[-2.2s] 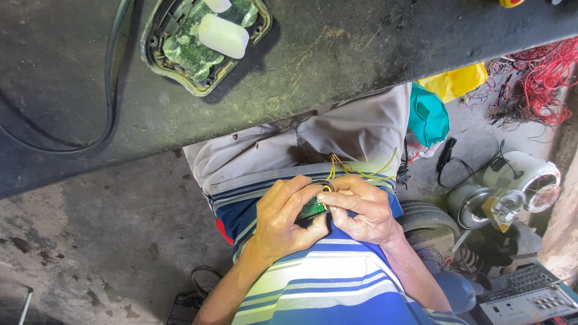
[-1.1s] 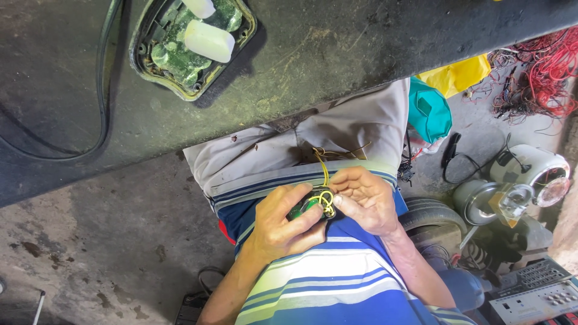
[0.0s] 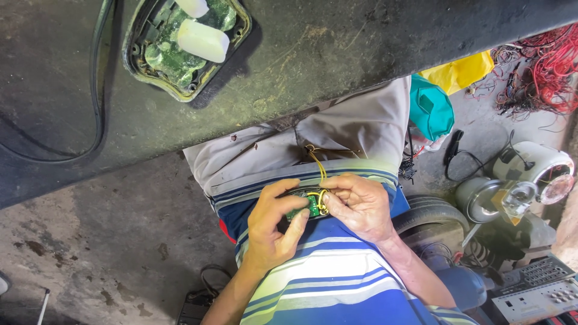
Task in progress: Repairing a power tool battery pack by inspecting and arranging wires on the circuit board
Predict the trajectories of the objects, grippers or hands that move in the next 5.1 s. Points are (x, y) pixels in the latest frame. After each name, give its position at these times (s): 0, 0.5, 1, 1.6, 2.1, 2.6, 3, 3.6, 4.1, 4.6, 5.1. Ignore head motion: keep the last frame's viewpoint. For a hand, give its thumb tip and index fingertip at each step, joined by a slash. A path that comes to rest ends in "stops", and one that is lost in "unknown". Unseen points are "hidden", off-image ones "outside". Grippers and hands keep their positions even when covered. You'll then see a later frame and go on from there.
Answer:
black battery cover with green circuit board and yellow wires: (307, 203) (302, 199) (298, 197) (291, 205) (297, 203) (304, 225) (307, 227) (299, 218) (312, 215) (316, 214) (319, 216)
strip of black electrical tape: hidden hidden hidden hidden hidden (314, 205) (319, 209) (318, 204) (317, 199) (327, 199) (332, 197)
left hand: (304, 211)/(304, 201) (303, 206)/(301, 202) (297, 203)/(293, 198) (294, 208)/(293, 202) (298, 207)/(299, 204) (305, 214)/(304, 218) (302, 216)/(303, 222) (294, 206)/(293, 214) (311, 202)/(311, 204) (314, 204)/(314, 208) (318, 205)/(318, 209)
right hand: (325, 199)/(322, 185) (324, 198)/(324, 180) (320, 194)/(313, 180) (309, 200)/(312, 199) (318, 209)/(320, 220) (327, 211)/(349, 206) (335, 210)/(354, 198) (357, 193)/(366, 162) (326, 200)/(327, 199) (339, 192)/(335, 193) (348, 187)/(343, 188)

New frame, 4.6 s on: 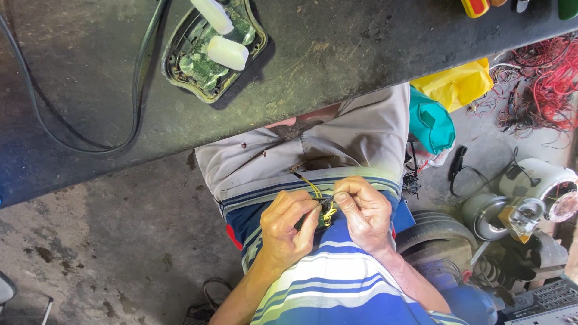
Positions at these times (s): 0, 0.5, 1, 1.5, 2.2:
strip of black electrical tape: (329, 201) (333, 200) (339, 197) (347, 194) hidden
right hand: (340, 194)/(337, 196) (348, 190)/(344, 192) (360, 185)/(354, 187) (370, 178)/(362, 179) (458, 135)/(457, 133)

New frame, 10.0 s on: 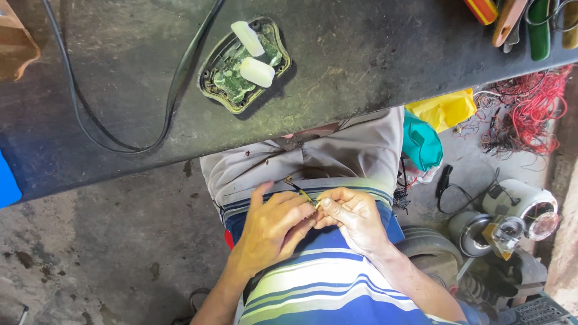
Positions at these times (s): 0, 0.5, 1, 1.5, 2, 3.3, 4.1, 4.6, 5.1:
black battery cover with green circuit board and yellow wires: (304, 215) (309, 223) (315, 226) (313, 227) (318, 233) (316, 231) (320, 231) (320, 232) (312, 229)
left hand: (312, 217)/(310, 212) (319, 217)/(320, 218) (317, 212)/(322, 221) (310, 214)/(315, 222) (317, 217)/(320, 227) (324, 222)/(324, 226) (321, 221)/(321, 223) (319, 220)/(320, 222) (312, 218)/(311, 219)
right hand: (325, 203)/(319, 200) (326, 211)/(321, 212) (331, 210)/(323, 203) (320, 220)/(322, 224) (328, 226)/(328, 231) (341, 217)/(335, 217) (328, 221)/(330, 228) (326, 222)/(327, 226) (339, 205)/(327, 208)

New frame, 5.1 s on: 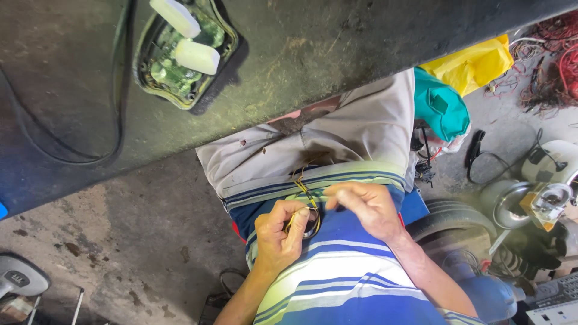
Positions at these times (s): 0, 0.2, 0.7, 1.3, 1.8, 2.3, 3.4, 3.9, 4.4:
black battery cover with green circuit board and yellow wires: (306, 223) (303, 224) (297, 224) (295, 208) (312, 210) (310, 207) (306, 176) (317, 202) (319, 179)
teal-handled wire cutters: hidden hidden hidden outside outside outside outside outside (413, 190)
left hand: (305, 211)/(306, 213) (300, 207)/(302, 211) (285, 204)/(290, 207) (282, 185)/(287, 189) (296, 189)/(304, 189) (295, 184)/(303, 183) (287, 160)/(291, 160) (306, 179)/(309, 181) (311, 176)/(314, 174)
right hand: (338, 194)/(326, 198) (362, 175)/(349, 173) (383, 170)/(376, 160) outside outside outside outside outside (409, 183)/(392, 168)

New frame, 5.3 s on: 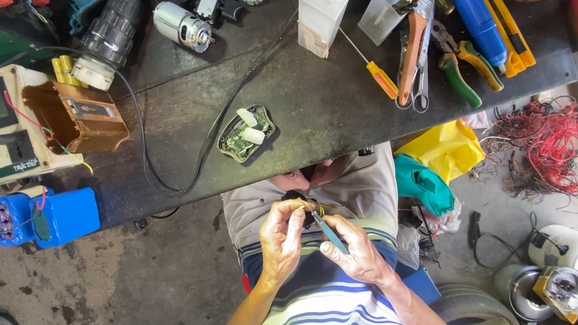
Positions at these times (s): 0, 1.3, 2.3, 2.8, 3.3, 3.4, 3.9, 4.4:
black battery cover with green circuit board and yellow wires: (299, 207) (302, 213) (295, 217) (292, 219) (302, 225) (305, 227) (301, 229) (296, 217)
teal-handled wire cutters: (329, 231) (327, 233) (327, 228) (324, 238) (328, 239) (331, 235) (367, 213) (360, 99)
left hand: (299, 211)/(305, 206) (301, 214)/(306, 211) (300, 220)/(301, 218) (300, 226)/(299, 225) (301, 223)/(302, 224) (301, 222)/(302, 223) (298, 223)/(298, 222) (283, 220)/(282, 217)
right hand: (321, 246)/(318, 223) (321, 245)/(316, 226) (323, 235)/(317, 215) (317, 245)/(311, 230) (317, 244)/(315, 235) (323, 242)/(317, 235) (342, 224)/(347, 211) (344, 111)/(390, 79)

